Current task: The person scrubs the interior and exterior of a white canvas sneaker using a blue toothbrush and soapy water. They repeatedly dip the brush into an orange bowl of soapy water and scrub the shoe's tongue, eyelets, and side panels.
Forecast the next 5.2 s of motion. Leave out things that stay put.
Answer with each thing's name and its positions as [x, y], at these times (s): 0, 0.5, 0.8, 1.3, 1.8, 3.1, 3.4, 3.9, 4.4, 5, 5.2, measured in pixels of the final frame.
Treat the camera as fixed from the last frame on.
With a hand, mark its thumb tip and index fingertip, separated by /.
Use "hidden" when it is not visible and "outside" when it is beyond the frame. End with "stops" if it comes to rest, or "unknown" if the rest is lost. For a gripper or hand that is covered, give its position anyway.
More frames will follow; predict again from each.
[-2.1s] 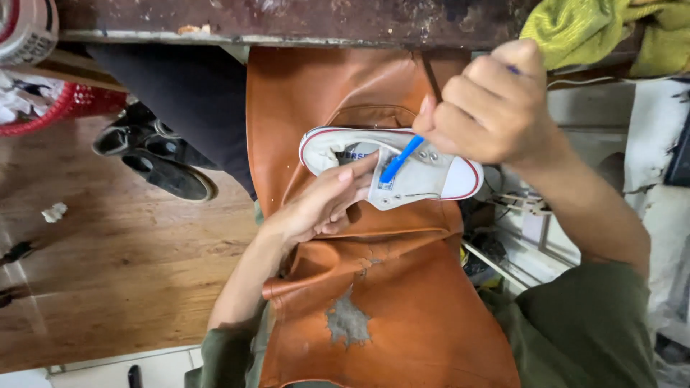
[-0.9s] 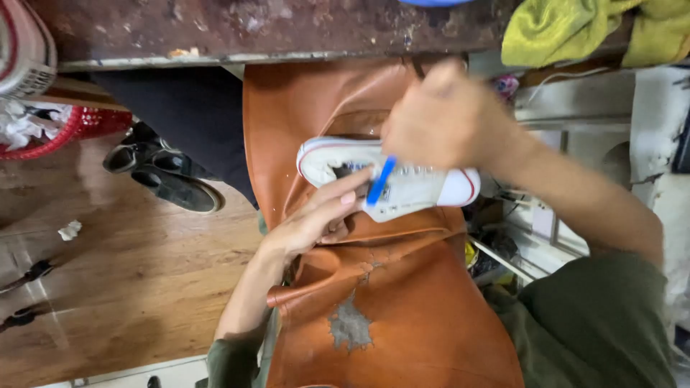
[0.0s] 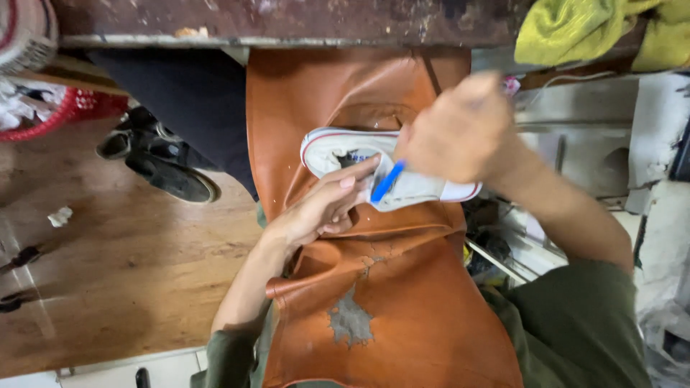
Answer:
white canvas sneaker: [388, 170] [391, 168] [388, 170] [403, 163] [398, 162] [394, 181] [396, 168] stops
blue toothbrush: [397, 170] [412, 162] [406, 182] [428, 186] [417, 186] [397, 184] [401, 156] [410, 146] [417, 142] [410, 187] [427, 176]
left hand: [354, 183]/[382, 157] [352, 185]/[379, 156] [351, 184]/[377, 158] [341, 183]/[388, 158] [353, 207]/[381, 161] [358, 199]/[385, 171] [360, 180]/[382, 163] [356, 185]/[379, 164] [360, 184]/[382, 159] stops
right hand: [401, 131]/[426, 151] [422, 122]/[440, 147] [411, 154]/[427, 179] [475, 148]/[480, 180] [443, 143]/[450, 169] [384, 153]/[406, 162] [375, 181]/[396, 189] [411, 105]/[426, 142] [413, 111]/[430, 126] [440, 135]/[447, 154] [462, 134]/[481, 161]

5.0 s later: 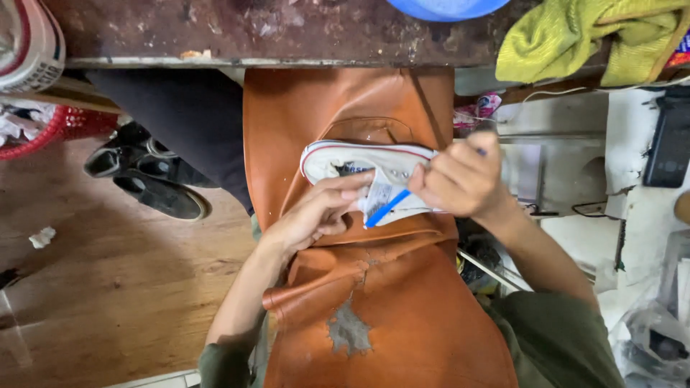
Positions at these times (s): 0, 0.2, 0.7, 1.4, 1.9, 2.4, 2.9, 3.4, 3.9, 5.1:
blue toothbrush: [402, 196] [419, 185] [409, 188] outside outside outside outside outside outside [418, 182]
right hand: [430, 146]/[437, 163] [450, 145]/[469, 170] [437, 136]/[449, 164] outside outside outside outside outside outside [435, 145]/[454, 174]

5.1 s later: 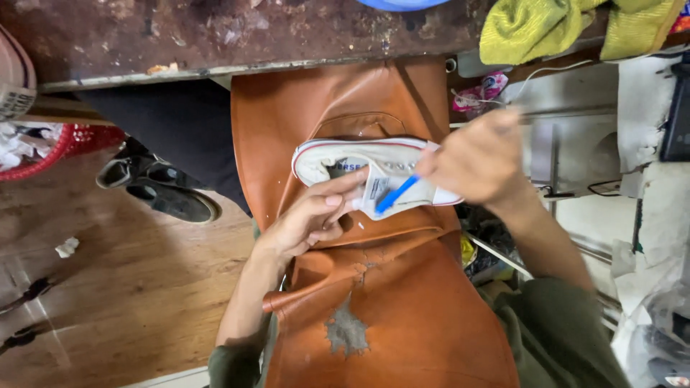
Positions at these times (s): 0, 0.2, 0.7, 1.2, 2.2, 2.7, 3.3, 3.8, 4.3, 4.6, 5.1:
white canvas sneaker: [382, 176] [382, 175] [381, 154] [364, 157] [366, 176] [366, 174] [376, 172] [390, 153] [378, 143] stops
blue toothbrush: [413, 180] [405, 198] [414, 180] [374, 185] [358, 186] [363, 190] [426, 161] [423, 186] [423, 167] [434, 163] [429, 158]
left hand: [338, 203]/[368, 172] [332, 200]/[370, 171] [338, 202]/[370, 156] [340, 196]/[360, 153] [334, 194]/[362, 167] [324, 176]/[365, 161] [329, 191]/[366, 166] [327, 196]/[370, 157] [334, 193]/[367, 144] [345, 202]/[368, 154] [344, 190]/[369, 149]
right hand: [427, 141]/[449, 170] [422, 166]/[437, 187] [440, 152]/[447, 175] [377, 144]/[387, 162] [357, 140]/[379, 162] [354, 161]/[380, 167] [457, 119]/[471, 147] [451, 155]/[454, 180] [456, 136]/[459, 167] [463, 130]/[466, 157] [458, 123]/[458, 150]

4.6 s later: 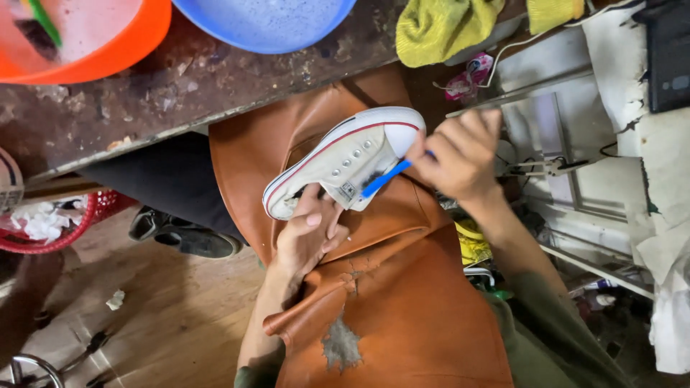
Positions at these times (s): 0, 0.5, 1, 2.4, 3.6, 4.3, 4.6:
white canvas sneaker: [345, 163] [344, 161] [342, 160] [324, 176] [334, 167] [331, 152] [333, 150]
blue toothbrush: [402, 167] [397, 163] [397, 151] outside outside [447, 57] [413, 130]
left hand: [318, 222]/[337, 172] [318, 210]/[341, 166] [314, 202]/[332, 170] [316, 188]/[300, 198] [315, 195]/[298, 200] [294, 201]/[310, 163] [297, 197]/[314, 150]
right hand: [422, 130]/[432, 155] [416, 125]/[424, 149] [409, 111]/[427, 129] outside outside outside/[505, 39] [441, 84]/[455, 109]

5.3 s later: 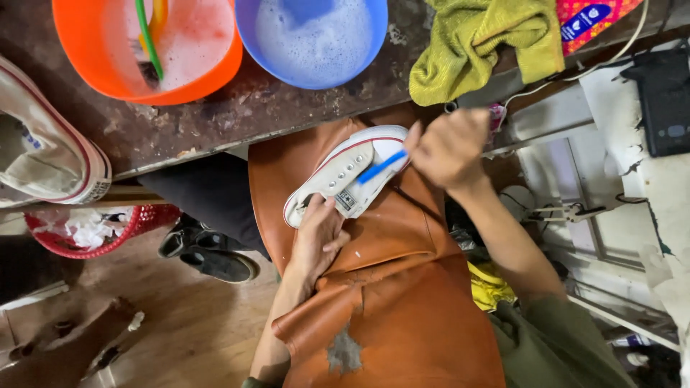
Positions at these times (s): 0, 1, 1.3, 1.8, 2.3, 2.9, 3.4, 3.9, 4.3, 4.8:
blue toothbrush: [399, 156] [403, 161] [394, 169] [417, 168] [432, 163] [421, 162] [399, 178] [382, 199] [416, 157] [403, 159]
left hand: [332, 199]/[339, 182] [335, 204]/[342, 189] [336, 206]/[341, 187] [360, 205]/[353, 201] [354, 200]/[346, 193] [322, 216]/[341, 175] [330, 217]/[342, 183] [334, 220]/[343, 187] [333, 220]/[341, 190] [339, 220]/[340, 195]
right hand: [422, 123]/[433, 150] [422, 128]/[437, 149] [411, 134]/[422, 156] [445, 135]/[446, 158] [465, 127]/[467, 156] [454, 127]/[456, 158] [419, 143]/[427, 169] [396, 167]/[404, 186] [442, 119]/[449, 150] [417, 120]/[432, 145]

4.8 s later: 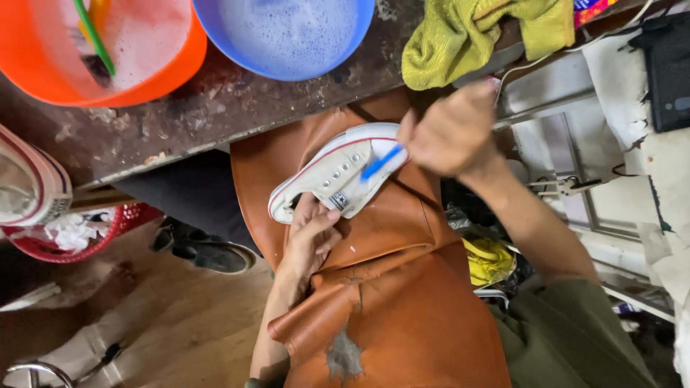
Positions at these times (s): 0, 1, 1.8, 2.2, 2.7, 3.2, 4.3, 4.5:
blue toothbrush: [396, 151] [407, 135] [393, 160] [402, 159] [403, 147] [386, 151] [368, 160] [357, 172]
left hand: [331, 215]/[331, 188] [336, 212]/[330, 174] [333, 183]/[339, 186] [328, 173]/[337, 184] [329, 175]/[338, 183] [319, 169]/[332, 180] [315, 174]/[327, 177] [314, 169]/[327, 171]
right hand: [409, 107]/[426, 133] [438, 97]/[445, 132] [387, 163]/[420, 145] [420, 153]/[419, 150] [422, 139]/[425, 138] [398, 144]/[407, 141] [383, 156]/[395, 156] [368, 170]/[377, 170]

